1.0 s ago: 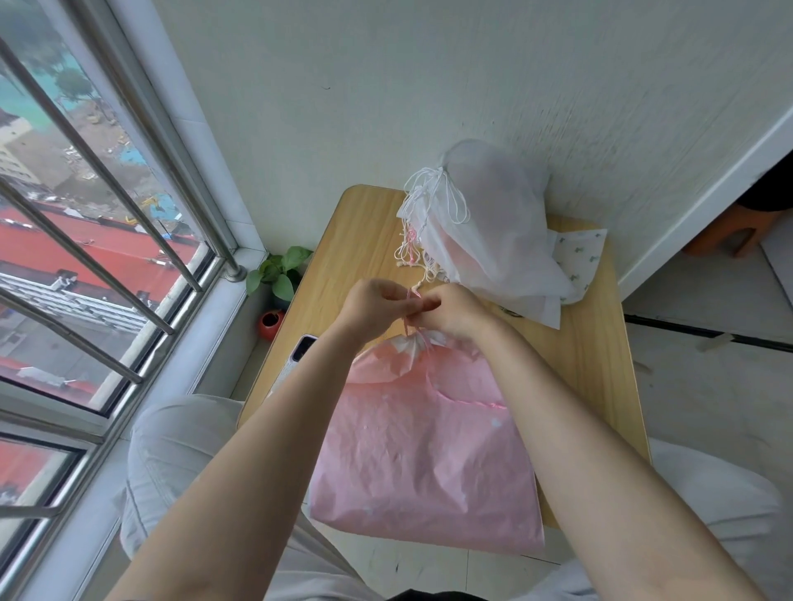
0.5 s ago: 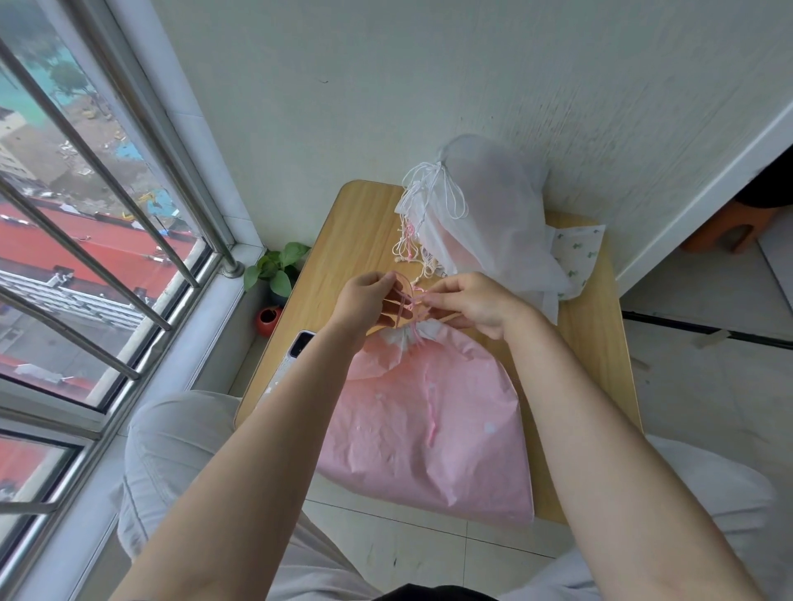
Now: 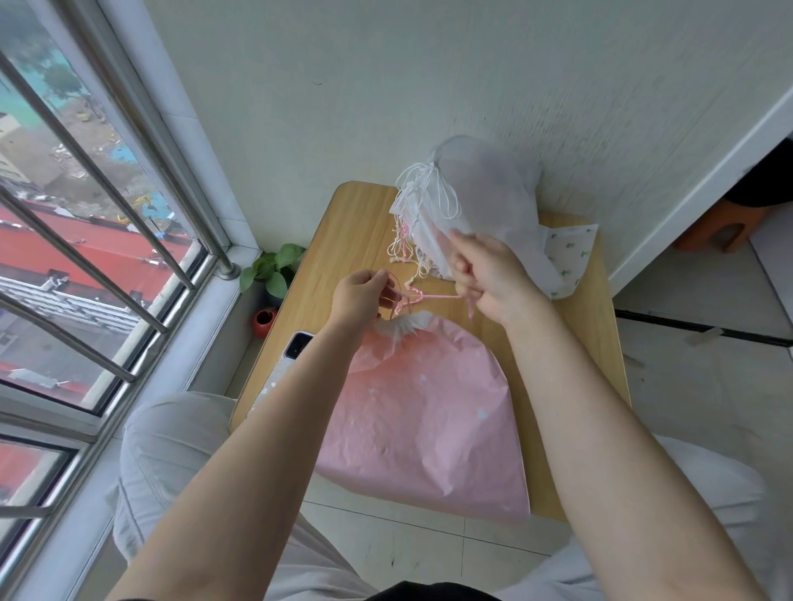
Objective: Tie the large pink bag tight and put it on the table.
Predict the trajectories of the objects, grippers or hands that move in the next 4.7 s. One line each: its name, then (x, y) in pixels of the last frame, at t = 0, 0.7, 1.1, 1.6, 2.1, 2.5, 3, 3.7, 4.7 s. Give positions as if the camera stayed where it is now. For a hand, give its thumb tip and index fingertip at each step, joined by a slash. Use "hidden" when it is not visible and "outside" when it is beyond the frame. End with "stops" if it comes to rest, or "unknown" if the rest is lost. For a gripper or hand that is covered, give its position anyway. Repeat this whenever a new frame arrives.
left hand: (381, 273)/(393, 288) (361, 311)/(358, 313) (401, 294)/(395, 316) (411, 275)/(417, 291) (423, 310)/(426, 323) (401, 293)/(419, 312) (403, 295)/(409, 302) (419, 306)/(416, 306) (429, 304)/(422, 300)
right hand: (447, 235)/(460, 256) (426, 316)/(433, 313) (417, 305)/(422, 301) (423, 308)/(421, 310) (409, 266)/(411, 271) (428, 287)/(413, 268) (444, 302)/(441, 304) (416, 301)/(425, 293) (427, 298)/(427, 307)

